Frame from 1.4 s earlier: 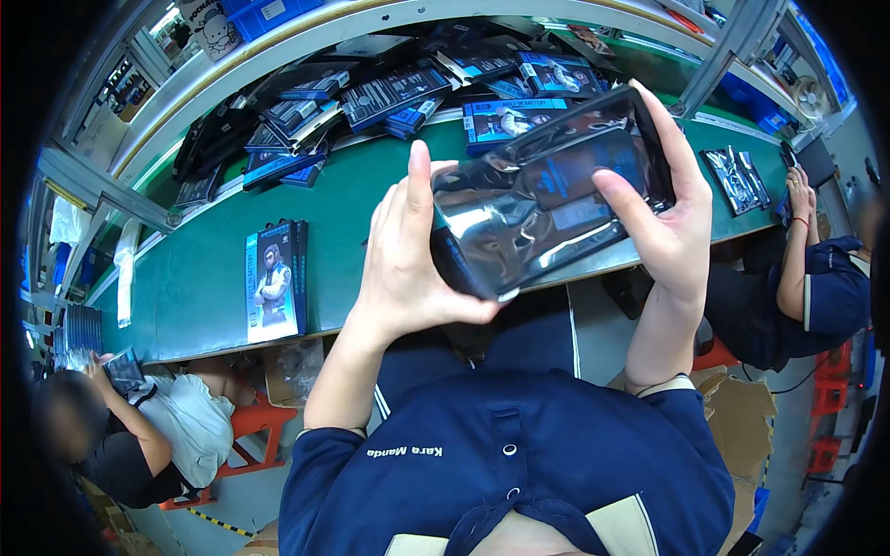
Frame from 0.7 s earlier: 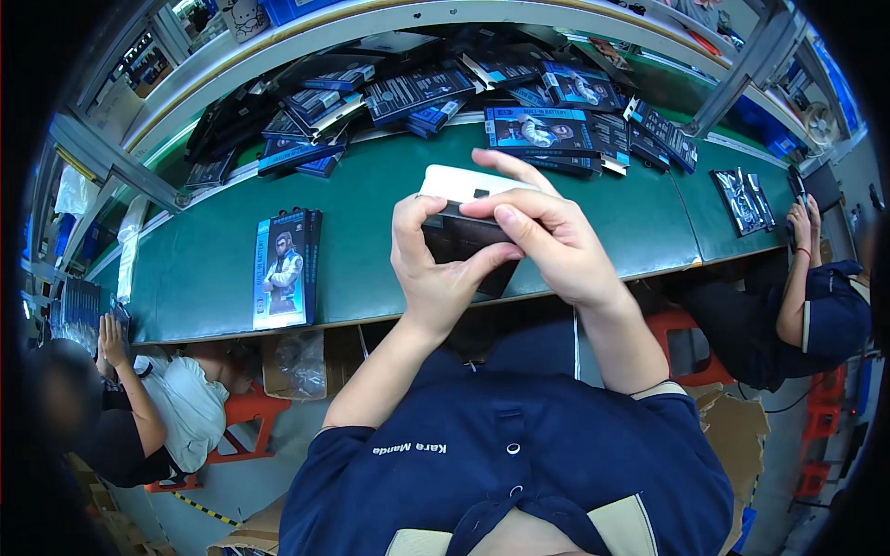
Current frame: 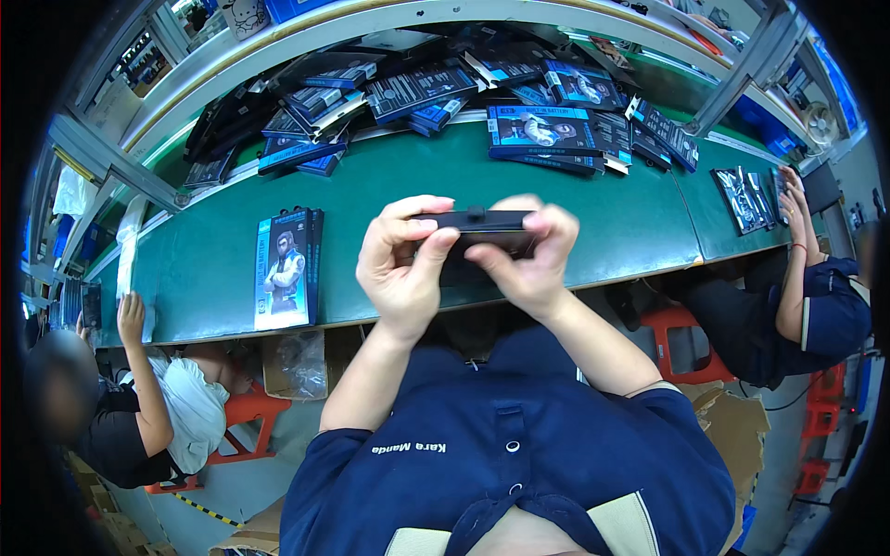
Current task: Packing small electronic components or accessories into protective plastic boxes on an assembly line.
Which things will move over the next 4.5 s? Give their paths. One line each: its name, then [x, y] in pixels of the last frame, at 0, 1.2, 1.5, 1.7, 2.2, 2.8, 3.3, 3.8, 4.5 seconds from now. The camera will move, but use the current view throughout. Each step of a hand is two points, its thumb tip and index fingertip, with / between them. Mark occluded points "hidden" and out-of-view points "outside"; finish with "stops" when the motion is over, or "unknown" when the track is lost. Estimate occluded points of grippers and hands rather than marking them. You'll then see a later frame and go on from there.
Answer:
blue and black battery box: [477, 243] [311, 242] [311, 242] [311, 242] hidden hidden hidden hidden hidden
blue and black battery box: [541, 131] [480, 233] [505, 266] [444, 258] [503, 245] [497, 274] [494, 226] [499, 219] [314, 234]
black plastic tray with bagged battery: [736, 200] [736, 200] [736, 200] [724, 205] [603, 235] [637, 227] hidden hidden hidden
left hand: [454, 229]/[424, 201] [393, 264]/[364, 219] [472, 292]/[505, 265] [427, 248]/[432, 208] [524, 283]/[506, 191] [528, 317]/[504, 161] [544, 258]/[446, 194] [470, 177]/[452, 176] [351, 259]/[298, 229]
right hand: [483, 236]/[520, 209] [494, 287]/[491, 249] [709, 196]/[729, 192] [729, 218]/[732, 232] [636, 222]/[650, 200] [655, 210]/[690, 135] [525, 233]/[520, 189] [523, 188]/[540, 175] [528, 224]/[550, 179]

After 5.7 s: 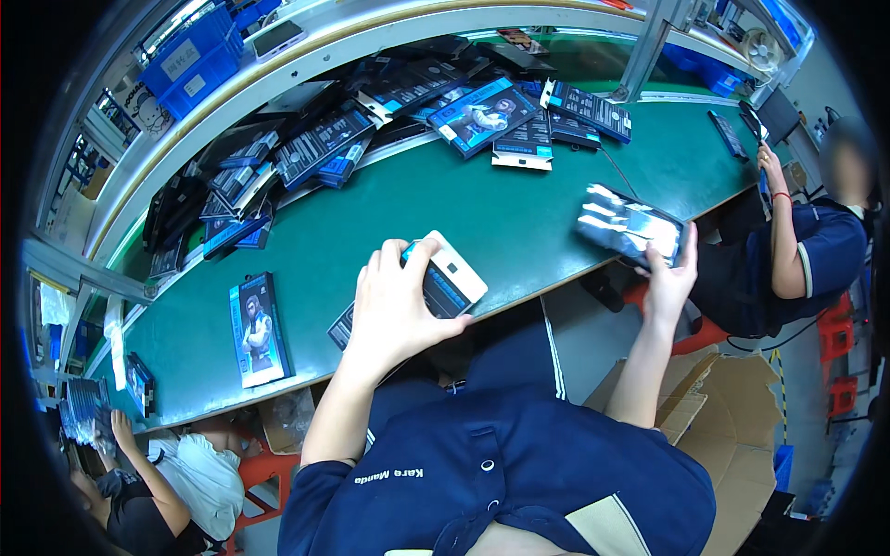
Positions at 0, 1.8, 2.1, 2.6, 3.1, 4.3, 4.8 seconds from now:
blue and black battery box: [259, 329] [259, 329] [259, 329] [199, 346] [180, 350] stops
blue and black battery box: [421, 289] [374, 288] [370, 287] [190, 339] [173, 349] stops
blue and black battery box: [483, 115] [483, 115] [483, 115] [483, 116] [357, 241] [359, 204] [364, 203]
left hand: [457, 318]/[432, 241] [359, 282]/[323, 266] [424, 349]/[362, 247] [209, 341]/[171, 330] [379, 294]/[349, 239] [369, 235]/[370, 214] [394, 244]/[397, 224]
right hand: [647, 243]/[682, 221] [403, 269]/[423, 238] [378, 255]/[394, 193] [492, 146]/[492, 110] [428, 263]/[425, 232] [523, 214]/[522, 206] [666, 166]/[687, 149]

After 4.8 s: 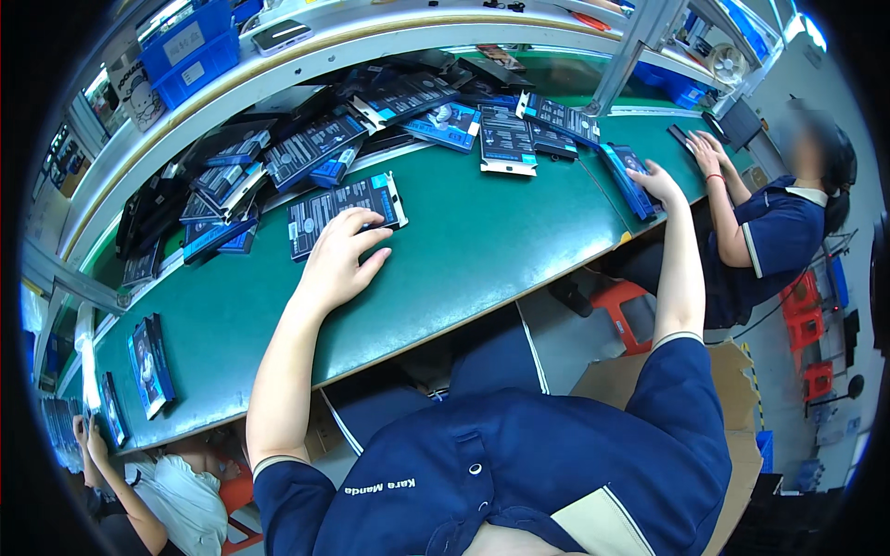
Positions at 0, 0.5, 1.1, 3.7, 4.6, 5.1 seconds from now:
stack of blue and black battery boxes: [629, 181] [471, 286] [175, 354] [126, 381] stops
left hand: [378, 254]/[381, 234] [468, 317]/[422, 257] [220, 378]/[162, 364] outside outside outside
right hand: [623, 172]/[641, 156] [471, 277]/[504, 219] [328, 337]/[313, 298] outside [318, 354]/[288, 349] [323, 364]/[300, 353]

